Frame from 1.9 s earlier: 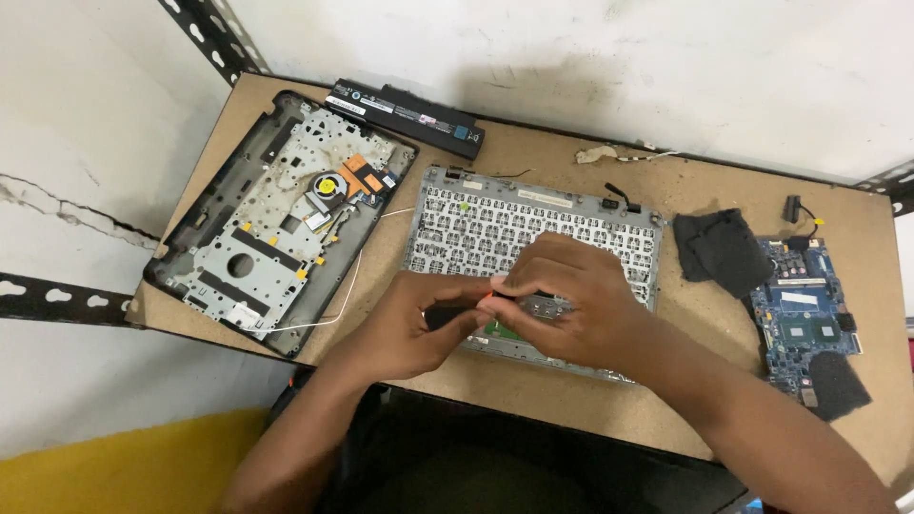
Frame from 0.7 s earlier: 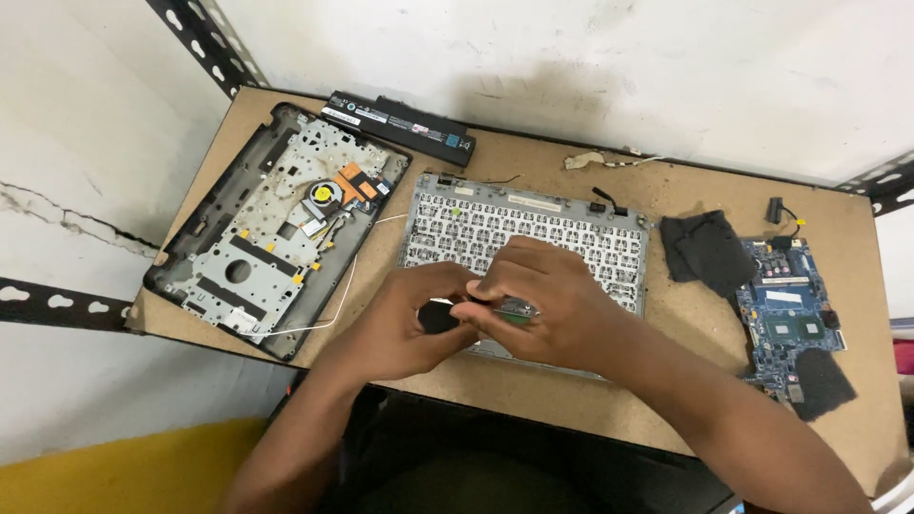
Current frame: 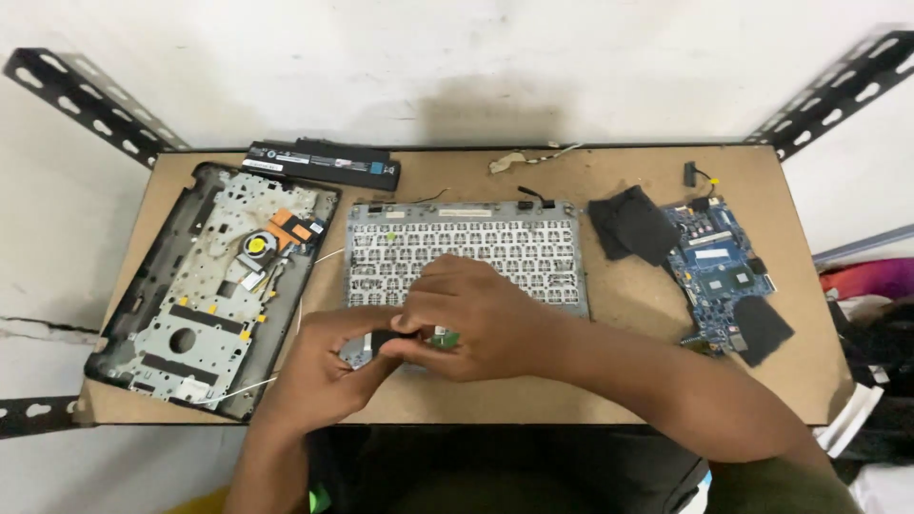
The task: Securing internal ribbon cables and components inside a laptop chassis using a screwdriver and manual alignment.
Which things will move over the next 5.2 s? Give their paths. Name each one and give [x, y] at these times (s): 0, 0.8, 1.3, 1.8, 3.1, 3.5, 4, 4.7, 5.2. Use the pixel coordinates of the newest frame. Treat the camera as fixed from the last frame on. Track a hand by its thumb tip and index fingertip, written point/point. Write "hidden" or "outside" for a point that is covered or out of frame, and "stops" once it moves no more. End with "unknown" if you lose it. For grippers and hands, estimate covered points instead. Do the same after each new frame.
left hand: [417, 344]/[428, 335] [426, 357]/[416, 331] [430, 373]/[415, 314] [415, 353]/[431, 317] [410, 343]/[406, 329] [411, 345]/[423, 335] [408, 351]/[407, 332] [406, 355]/[409, 337] [410, 360]/[421, 349]
right hand: [386, 356]/[407, 332] [382, 367]/[402, 355] [386, 335]/[406, 325] [388, 353]/[412, 331] [384, 352]/[408, 335] [386, 354]/[409, 338] [385, 359]/[405, 341] [386, 362]/[400, 343] [386, 367]/[402, 349]

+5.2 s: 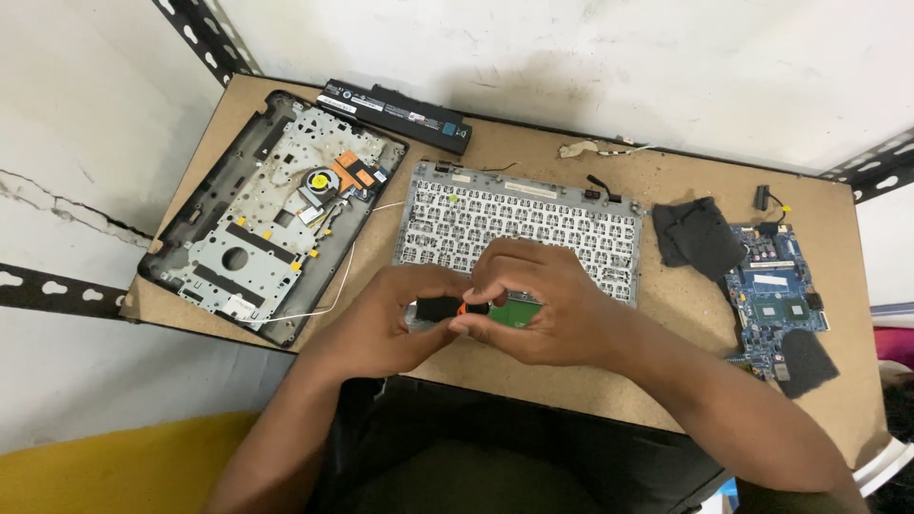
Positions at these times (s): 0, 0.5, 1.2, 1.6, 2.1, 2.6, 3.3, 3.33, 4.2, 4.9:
orange and black screwdriver: [471, 308] [471, 310] [470, 309] [469, 307] [471, 303] [493, 278] [502, 271] [502, 271] [508, 269] [518, 260]
left hand: [476, 321]/[489, 313] [474, 325]/[485, 309] [469, 320]/[478, 302] [475, 316]/[476, 300] [473, 313]/[478, 292] [463, 326]/[478, 284] [472, 304]/[479, 293] [471, 304]/[479, 292] [475, 307]/[482, 297] [463, 300]/[473, 290]
right hand: [460, 321]/[478, 307] [457, 323]/[478, 310] [459, 321]/[471, 310] [460, 318]/[467, 307] [462, 315]/[469, 304] [504, 266]/[517, 253] [518, 254]/[531, 240] [521, 252]/[532, 239] [532, 246]/[542, 230] [536, 233]/[549, 220]

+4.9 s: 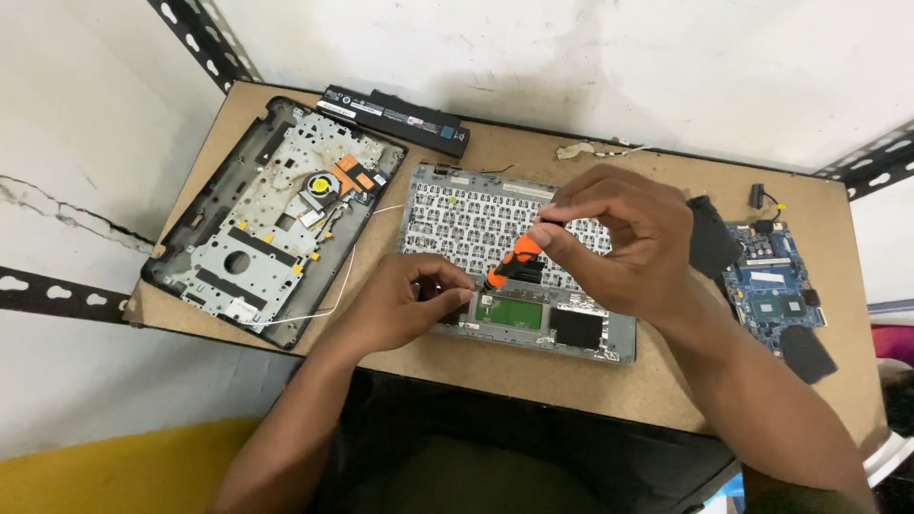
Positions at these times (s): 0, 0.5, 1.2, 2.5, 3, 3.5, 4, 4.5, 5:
orange and black screwdriver: [517, 256] [513, 260] [567, 238] [570, 246] stops
left hand: [464, 298]/[473, 288] [476, 299]/[484, 291] [480, 337]/[487, 316] [504, 351]/[502, 327] [507, 350]/[500, 323] [505, 352]/[505, 321] [515, 347]/[508, 308] [518, 348]/[513, 316] [503, 343]/[528, 333]
right hand: [535, 229]/[547, 216] [531, 235]/[540, 222] [571, 194]/[586, 183] [563, 211]/[568, 204] [561, 213]/[567, 205] stops

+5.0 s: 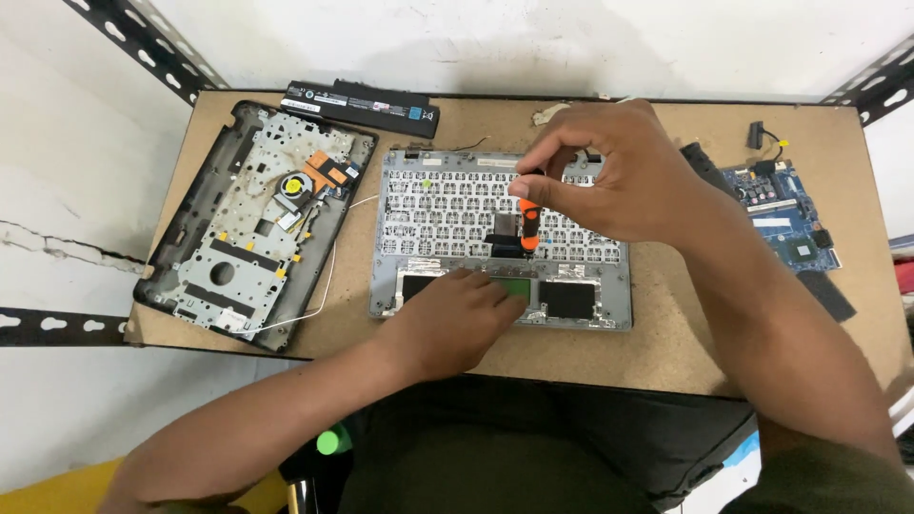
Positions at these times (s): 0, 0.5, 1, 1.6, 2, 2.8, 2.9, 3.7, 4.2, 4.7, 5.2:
orange and black screwdriver: [530, 223] [528, 225] [531, 223] [598, 157] [636, 149] [620, 156] [620, 155] [579, 199] [533, 215] [525, 205] [515, 216]
flat silver metal bracket: hidden hidden hidden [567, 281] [627, 267] [275, 142] [274, 131] [295, 142] stops
left hand: [490, 322]/[515, 309] [492, 340]/[534, 311] [500, 325]/[523, 306] [537, 287]/[560, 287] [614, 268]/[628, 269] [256, 129]/[247, 127] [255, 124]/[242, 119] [250, 112]/[242, 108] [563, 60]/[569, 55] [539, 107]/[559, 117] [521, 146]/[554, 137]
right hand: [512, 189]/[519, 176] [512, 195]/[516, 183] [512, 191]/[519, 180] [595, 112]/[615, 98] [637, 99]/[659, 81] [617, 104]/[635, 92] [614, 108]/[634, 93] [567, 166]/[571, 147] [531, 197]/[526, 193] [532, 201]/[525, 187] [536, 209]/[537, 197]

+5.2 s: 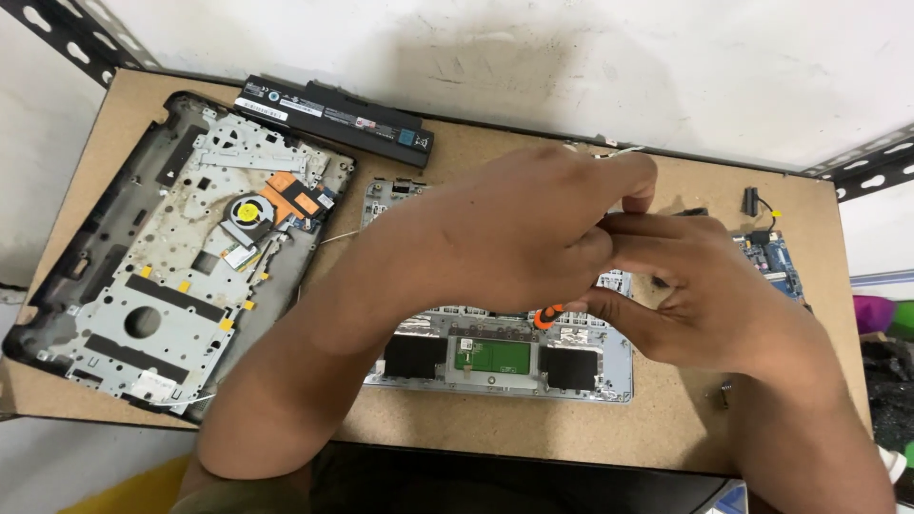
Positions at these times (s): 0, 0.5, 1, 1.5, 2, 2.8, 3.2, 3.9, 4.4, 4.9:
left hand: [577, 238]/[613, 228] [578, 239]/[618, 230] [583, 235]/[614, 234] [591, 235]/[615, 233] [578, 257]/[618, 244] [535, 318]/[539, 299] [551, 337]/[554, 320] [550, 335]/[559, 313] [552, 332]/[547, 325] [553, 336]/[556, 318]
right hand: [574, 300]/[574, 284] [583, 296]/[575, 278] [591, 286]/[576, 272] [590, 289]/[575, 271] [589, 306]/[581, 280] [565, 322]/[565, 315] [561, 344]/[569, 330] [581, 334]/[574, 321] [579, 336]/[571, 333] [582, 328]/[568, 329]

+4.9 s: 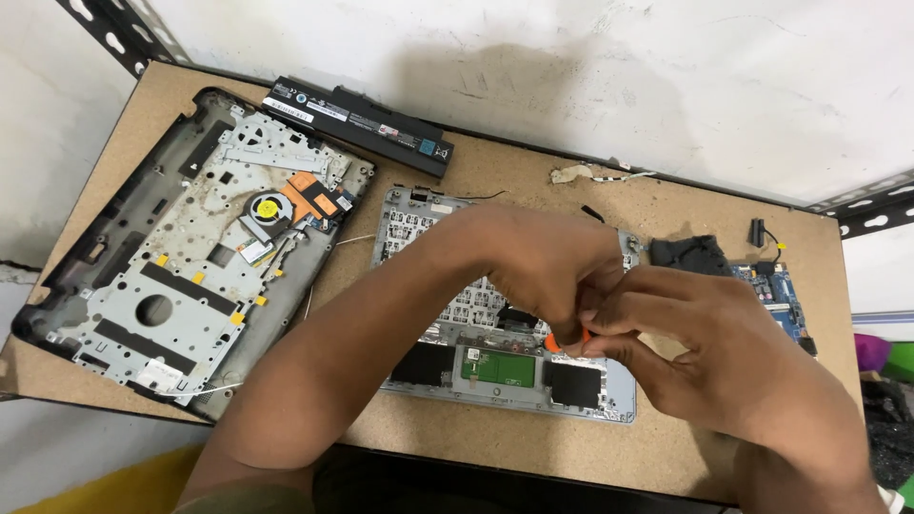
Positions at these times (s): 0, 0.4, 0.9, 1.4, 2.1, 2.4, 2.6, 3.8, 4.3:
orange and black screwdriver: [570, 338] [568, 343] [583, 341] [582, 325] [590, 321] stops
left hand: [567, 351]/[571, 333] [560, 344]/[569, 327] [570, 351]/[570, 349] [592, 354]/[573, 331] [590, 345]/[605, 336] [597, 357]/[574, 320] [601, 359]/[593, 331] [601, 349]/[607, 334] [615, 362]/[584, 316]
right hand: [598, 344]/[584, 344] [598, 345]/[586, 343] [599, 351]/[590, 346] [604, 330]/[597, 334] [609, 324]/[599, 323] [596, 332]/[600, 333] [596, 333]/[595, 338] [602, 335]/[606, 332] [602, 338]/[604, 337]

